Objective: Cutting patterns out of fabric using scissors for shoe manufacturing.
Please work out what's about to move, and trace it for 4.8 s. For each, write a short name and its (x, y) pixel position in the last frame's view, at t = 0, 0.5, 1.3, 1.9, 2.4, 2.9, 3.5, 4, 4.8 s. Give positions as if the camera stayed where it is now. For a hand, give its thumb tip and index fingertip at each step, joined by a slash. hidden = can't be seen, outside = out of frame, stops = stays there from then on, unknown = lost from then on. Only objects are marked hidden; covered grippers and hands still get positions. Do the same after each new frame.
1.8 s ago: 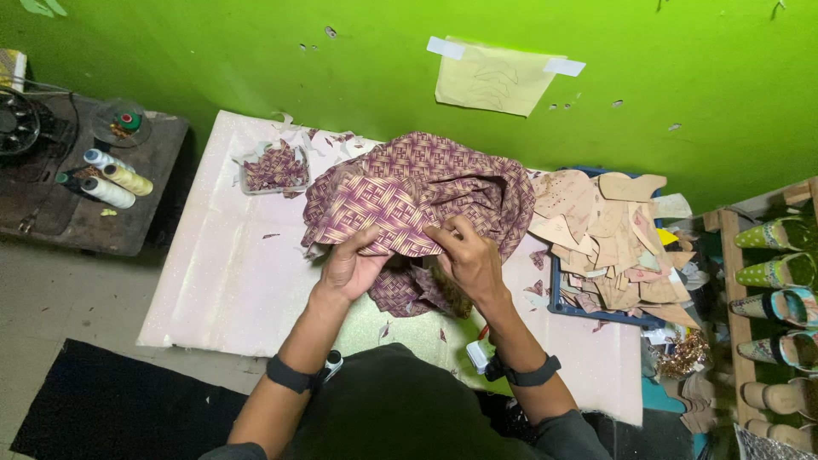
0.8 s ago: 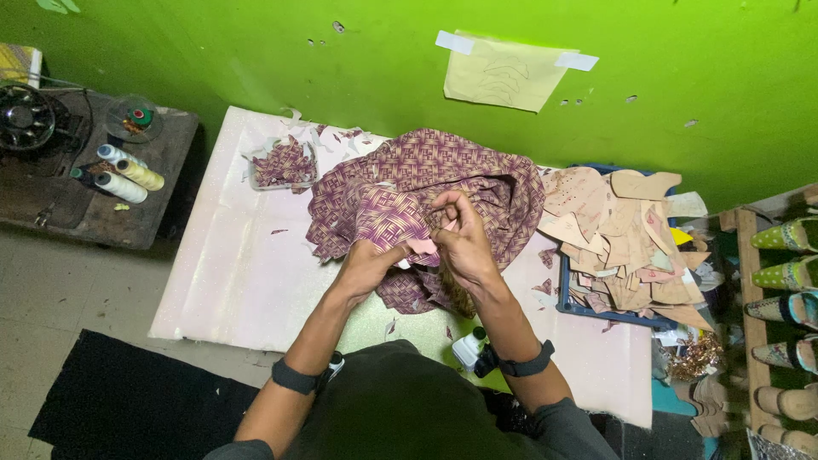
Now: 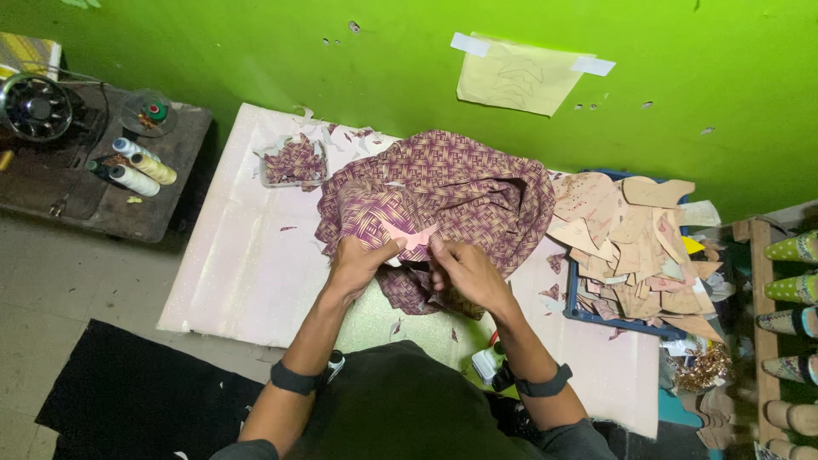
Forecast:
pink pattern template: (410, 238) (409, 240) (401, 255) (405, 251) (405, 226) (382, 214) (388, 236) (391, 242) (391, 248)
left hand: (402, 242)/(401, 232) (402, 243)/(403, 234) (392, 248)/(390, 246) (391, 254)/(383, 252) (354, 213)/(381, 210) (375, 228)/(372, 214) (379, 231)/(374, 213) (379, 240)/(369, 224) (376, 260)/(378, 234)
right hand: (434, 244)/(438, 274) (422, 234)/(424, 234) (420, 244)/(417, 235) (422, 244)/(411, 250) (420, 221)/(421, 225) (398, 210)/(403, 212) (426, 233)/(431, 223) (420, 243)/(416, 225) (414, 235)/(411, 229)

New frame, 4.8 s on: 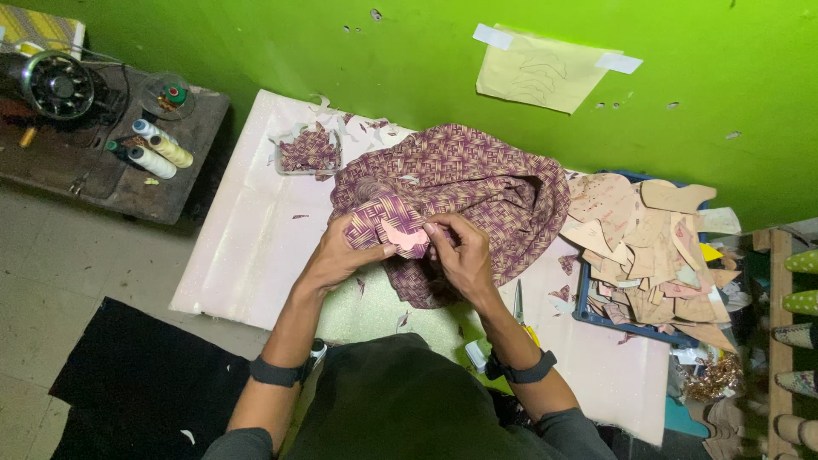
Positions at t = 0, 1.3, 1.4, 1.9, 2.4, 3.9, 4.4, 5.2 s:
purple patterned fabric: (451, 201) (459, 203) (464, 202) (472, 198) (440, 205) (443, 212) (438, 211) (434, 215)
pink pattern template: (405, 239) (398, 237) (397, 235) (384, 238) (357, 246) (351, 242) (348, 244) (336, 251)
scissors with orange and yellow handles: (520, 318) (520, 318) (520, 318) (529, 307) (505, 316) (346, 285) (363, 294) (361, 289)
left hand: (389, 250)/(393, 224) (388, 236)/(376, 204) (388, 238)/(376, 205) (378, 241)/(368, 212) (346, 245)/(338, 215) (340, 242)/(330, 219) (337, 237)/(330, 201) (329, 247)/(327, 201)
right hand: (429, 227)/(426, 221) (475, 264)/(480, 251) (493, 286)/(497, 276) (517, 336)/(528, 327) (494, 340)/(509, 342) (382, 303)/(341, 311) (379, 314)/(361, 323) (409, 315)/(379, 317)

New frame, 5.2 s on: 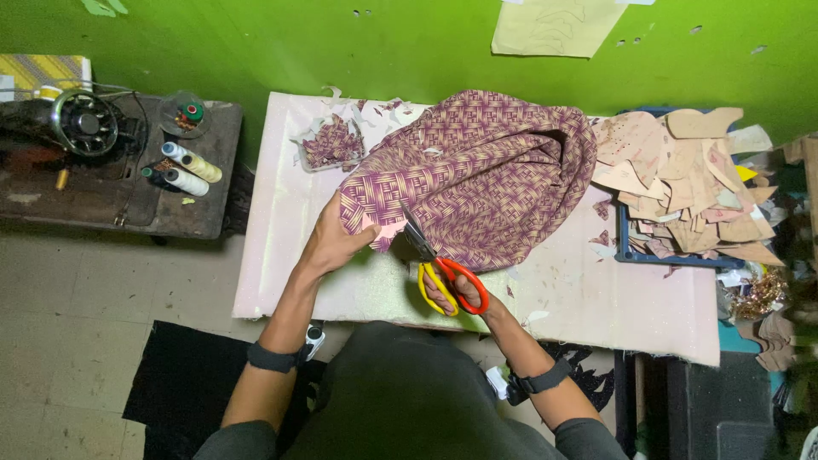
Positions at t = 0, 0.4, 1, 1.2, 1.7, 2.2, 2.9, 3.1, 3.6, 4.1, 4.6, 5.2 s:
purple patterned fabric: (476, 178) (482, 174) (480, 161) (480, 162) (481, 165) (480, 170) (474, 171) (473, 173) (472, 171) (471, 172) (472, 168) (479, 188)
pink pattern template: (385, 231) (391, 232) (398, 224) (401, 229) (409, 235) (412, 235) (410, 236) (406, 243) (389, 262) (376, 268) (330, 285) (390, 237)
scissors with orange and yellow handles: (433, 259) (455, 252) (462, 227) (462, 225) (461, 235) (446, 252) (429, 253) (429, 255) (432, 257) (429, 255) (446, 246) (580, 252)
left hand: (378, 228)/(366, 183) (383, 229)/(378, 181) (391, 222)/(401, 180) (394, 227)/(401, 185) (401, 232)/(410, 188) (407, 239)/(404, 188) (410, 242)/(402, 193) (403, 250)/(403, 200) (382, 270)/(403, 234) (372, 272)/(403, 240) (326, 297)/(359, 252) (383, 243)/(358, 188)
right hand: (467, 281)/(434, 289) (493, 275)/(460, 274) (504, 264)/(481, 250) (499, 263)/(476, 246) (504, 266)/(473, 256) (482, 279)/(461, 270) (451, 277)/(443, 279) (465, 282)/(448, 282) (482, 278)/(455, 280) (492, 272)/(458, 274) (490, 270)/(478, 267) (592, 316)/(614, 257)

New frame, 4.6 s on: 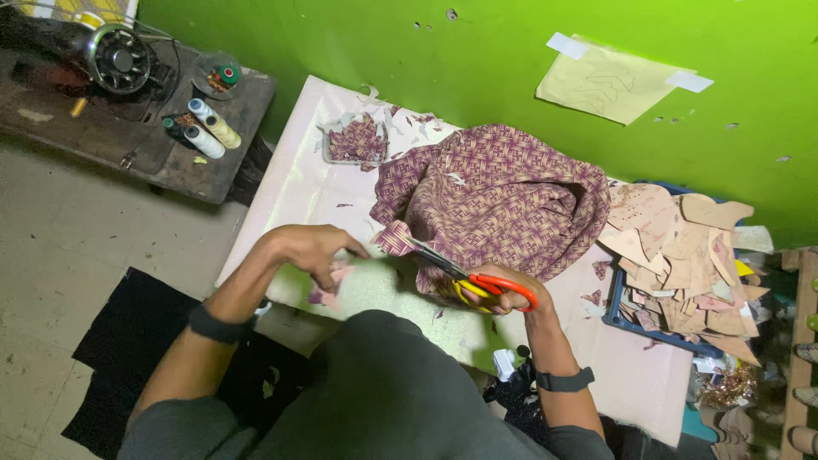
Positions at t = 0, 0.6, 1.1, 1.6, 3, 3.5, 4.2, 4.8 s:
purple patterned fabric: (492, 203) (494, 222) stops
pink pattern template: (332, 281) (413, 251) (480, 268) (547, 278) (549, 212) (546, 218) (546, 254) (547, 271)
scissors with orange and yellow handles: (465, 275) (588, 304) (614, 331) (648, 286) (623, 253) (581, 295) (625, 266) (630, 256)
left hand: (326, 292)/(368, 256) (404, 256)/(395, 198) (477, 272)/(468, 231) (546, 283)/(535, 232) (552, 221)/(545, 185) (546, 224)/(553, 190) (543, 266)/(548, 226) (545, 266)/(548, 245)
right hand: (499, 308)/(481, 300) (586, 376)/(615, 324) (566, 355)/(592, 344) (574, 282)/(597, 288) (579, 270)/(592, 260) (603, 328)/(558, 303) (579, 275)/(595, 269) (576, 254)/(600, 253)

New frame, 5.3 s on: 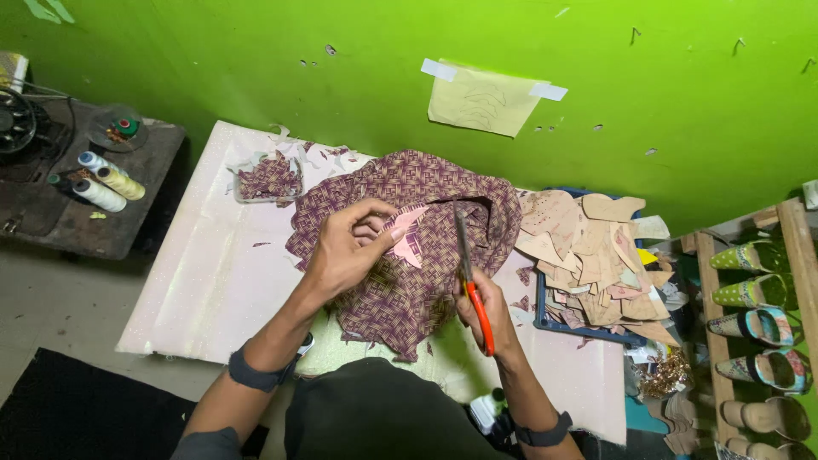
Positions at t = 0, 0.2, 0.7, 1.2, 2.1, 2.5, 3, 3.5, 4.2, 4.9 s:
pink pattern template: (404, 238) (401, 233) (407, 235) (406, 236) (410, 235) (417, 234) (424, 233) (424, 235) (417, 230) (425, 240)
scissors with orange and yellow handles: (469, 282) (458, 301) (446, 302) (445, 302) (448, 306) (448, 304) (452, 294) (454, 291) (457, 294) (488, 245)
left hand: (397, 234)/(397, 214) (396, 228)/(396, 207) (401, 230)/(400, 211) (401, 233)/(399, 213) (403, 234)/(402, 212) (412, 236)/(408, 214) (418, 236)/(412, 216) (418, 236)/(404, 212) (416, 233)/(406, 220) (418, 244)/(407, 220)
right hand: (455, 298)/(458, 293) (466, 328)/(449, 316) (457, 335)/(437, 319) (452, 332)/(443, 321) (447, 333)/(449, 323) (446, 329)/(448, 322) (451, 328)/(447, 308) (445, 320)/(452, 305) (459, 331)/(438, 295) (443, 247)/(463, 251)

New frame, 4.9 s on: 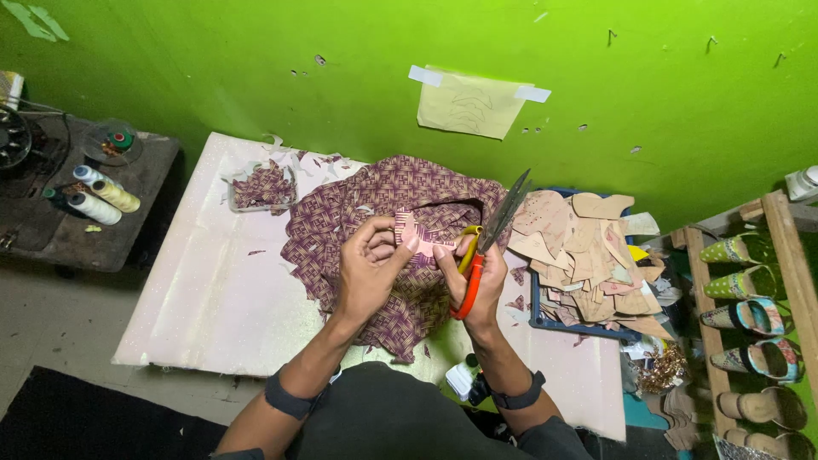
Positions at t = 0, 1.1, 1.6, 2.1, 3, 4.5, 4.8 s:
scissors with orange and yellow handles: (482, 247) (500, 249) (494, 254) (467, 311) (459, 308) (450, 295) (450, 294)
left hand: (414, 247)/(402, 225) (419, 247)/(412, 232) (421, 248)/(414, 235) (398, 237)/(394, 217) (404, 246)/(400, 227) (420, 247)/(412, 228) (424, 252)/(418, 234)
right hand: (439, 250)/(458, 253) (456, 248)/(476, 249) (451, 250)/(472, 250) (474, 336)/(459, 322) (469, 331)/(453, 325) (450, 325)/(445, 305) (451, 319)/(447, 308)

